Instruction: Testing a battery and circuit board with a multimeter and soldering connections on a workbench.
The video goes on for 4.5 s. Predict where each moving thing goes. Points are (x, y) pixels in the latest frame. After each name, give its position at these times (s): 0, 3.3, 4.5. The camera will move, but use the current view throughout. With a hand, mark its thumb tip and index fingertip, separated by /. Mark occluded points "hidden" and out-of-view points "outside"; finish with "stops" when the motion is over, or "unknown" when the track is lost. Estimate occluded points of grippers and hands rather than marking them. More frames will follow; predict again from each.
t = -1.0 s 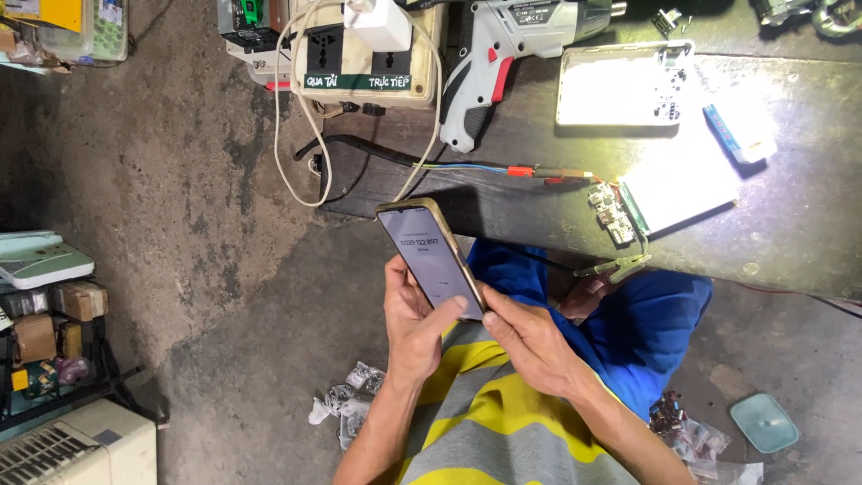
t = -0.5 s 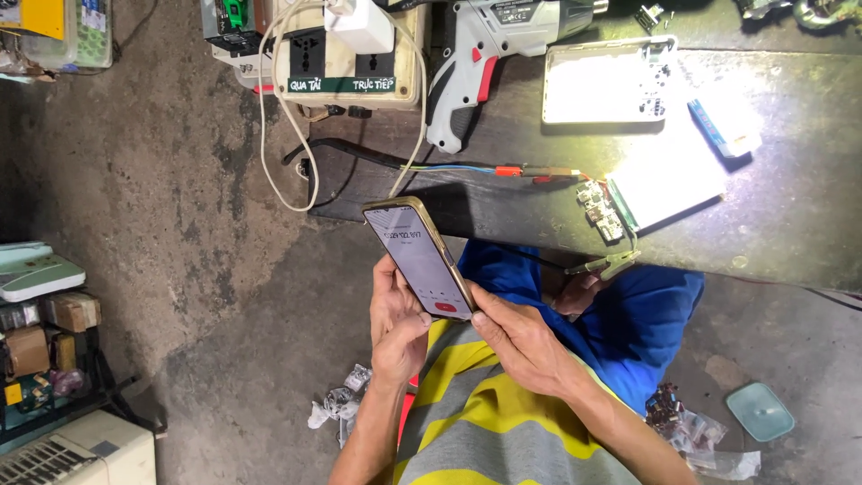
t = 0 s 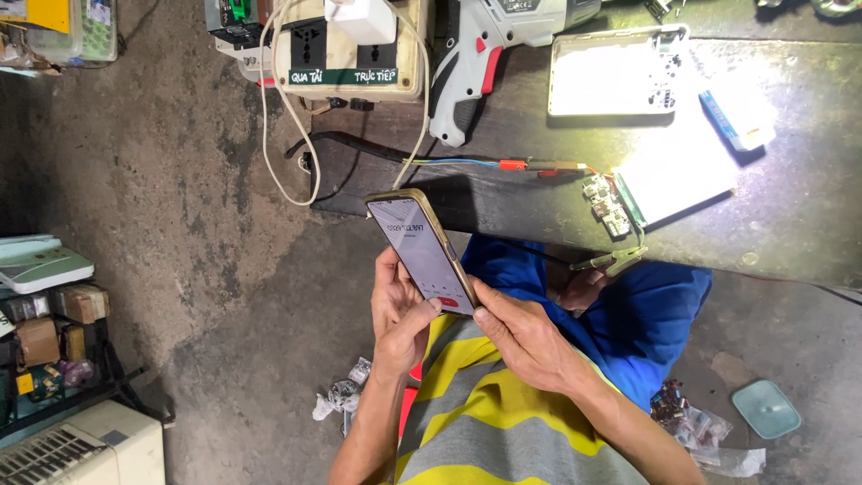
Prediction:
smartphone in gold case: (422, 251) (295, 117) (365, 127)
left hand: (441, 309)/(411, 244) (352, 166)/(276, 130) (473, 284)/(461, 263)

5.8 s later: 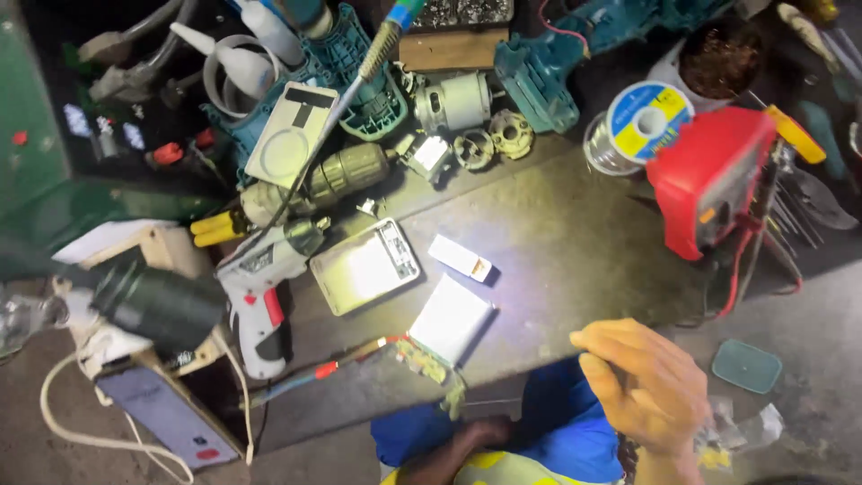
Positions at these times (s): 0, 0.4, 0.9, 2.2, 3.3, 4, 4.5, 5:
red digital multimeter: (714, 182) (714, 182) (714, 182) (656, 245) (599, 262) stops
small black magnifying loupe: hidden hidden hidden hidden hidden hidden (501, 382) (439, 378)
left hand: (506, 374)/(507, 369) (498, 385)/(498, 387) (481, 373)/(482, 361) (520, 440)/(524, 426) (417, 460)/(400, 465) (393, 407)/(379, 393) (422, 389)/(396, 369) (431, 383)/(403, 356)
right hand: (588, 347)/(589, 343) (560, 292)/(559, 279) (651, 279)/(671, 275) (607, 284)/(692, 224) (656, 247)/(696, 236) unknown

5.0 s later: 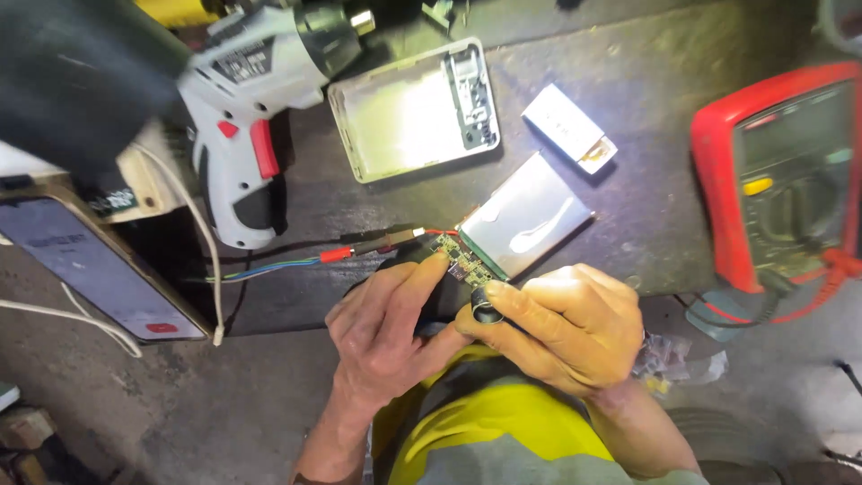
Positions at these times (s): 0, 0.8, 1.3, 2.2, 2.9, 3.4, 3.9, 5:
small black magnifying loupe: (488, 303) (497, 299) (500, 301) (540, 314) (496, 313) (499, 323) (500, 324) (495, 317)
left hand: (474, 307)/(439, 263) (479, 300)/(445, 252) (477, 301)/(453, 259) (487, 289)/(424, 263) (482, 292)/(424, 291) (479, 282)/(423, 301) (482, 282)/(426, 300) (480, 295)/(430, 329)
right hand: (474, 322)/(491, 303) (471, 304)/(506, 288) (476, 306)/(508, 295) (508, 325)/(556, 300) (476, 315)/(503, 304) (495, 340)/(511, 307) (500, 334)/(514, 305) (494, 323)/(508, 298)

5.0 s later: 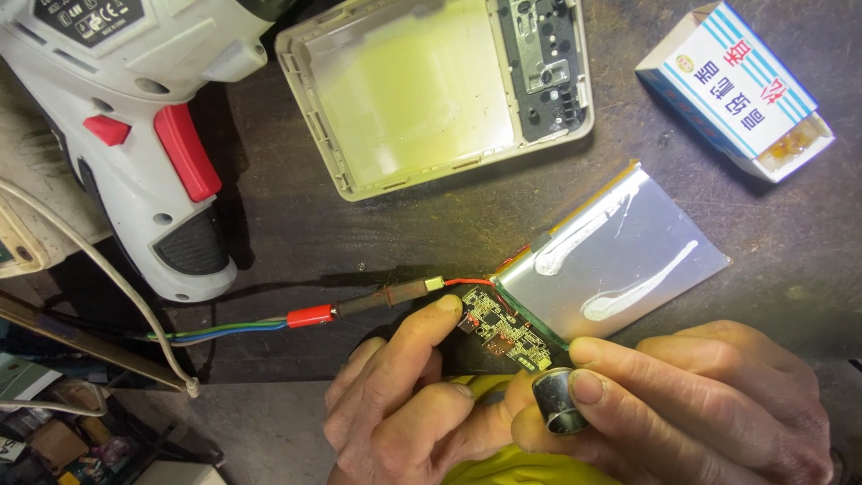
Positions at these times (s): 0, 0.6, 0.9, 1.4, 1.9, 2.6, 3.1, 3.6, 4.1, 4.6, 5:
small black magnifying loupe: (560, 401) (558, 403) (561, 407) (560, 406) (563, 412) (566, 415) (565, 412) (567, 415) (570, 416) (566, 405) (559, 402)
left hand: (535, 362)/(460, 415) (530, 363)/(458, 418) (529, 358)/(459, 423) (523, 351)/(465, 425) (533, 357)/(465, 411) (538, 361)/(463, 411) (537, 361)/(466, 412) (532, 353)/(467, 410) (533, 354)/(471, 412) (519, 345)/(473, 417) (511, 342)/(476, 418)
right hand: (557, 404)/(582, 376) (545, 413)/(582, 378) (541, 418)/(585, 382) (566, 420)/(584, 381) (598, 423)/(588, 388) (590, 423)/(585, 383) (598, 416)/(585, 386) (603, 430)/(586, 393) (602, 428)/(589, 393) (585, 417)/(585, 372) (581, 413)/(581, 372)

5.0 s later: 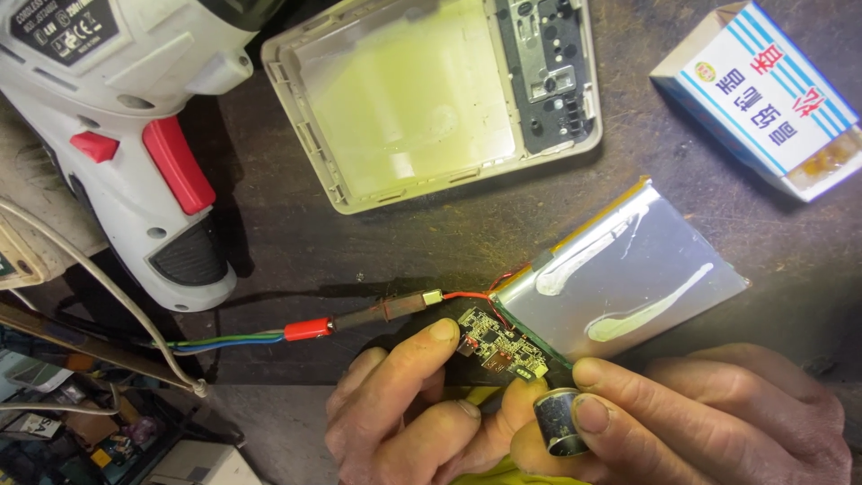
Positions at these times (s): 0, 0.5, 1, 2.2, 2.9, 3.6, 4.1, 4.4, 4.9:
small black magnifying loupe: (562, 422) (560, 420) (560, 422) (559, 427) (562, 435) (562, 440) (556, 438) (556, 440) (562, 444)
left hand: (513, 356)/(475, 434) (523, 362)/(474, 423) (527, 364)/(464, 429) (528, 363)/(473, 421) (532, 371)/(472, 419) (529, 368)/(471, 416) (530, 370)/(484, 425) (529, 400)/(548, 390) (532, 366)/(481, 422)
right hand: (585, 434)/(585, 393) (581, 434)/(588, 392) (589, 430)/(588, 393) (606, 424)/(583, 394) (612, 418)/(587, 391) (611, 418)/(590, 400) (624, 425)/(585, 413) (632, 434)/(582, 414) (636, 445)/(588, 419)

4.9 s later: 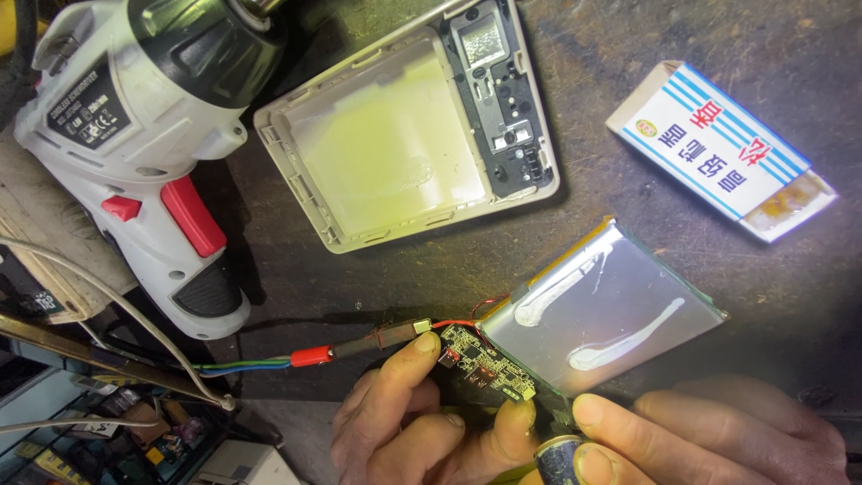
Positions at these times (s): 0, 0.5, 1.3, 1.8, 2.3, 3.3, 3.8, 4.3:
small black magnifying loupe: (560, 461) (691, 447) hidden hidden hidden hidden hidden hidden
small circuit board: (485, 364) (492, 353) (515, 358) (504, 372) (486, 390) (502, 379) stops
left hand: (517, 387)/(470, 440) (531, 437)/(448, 423) outside outside outside unknown
right hand: (628, 465)/(579, 438) (651, 474)/(708, 393) unknown

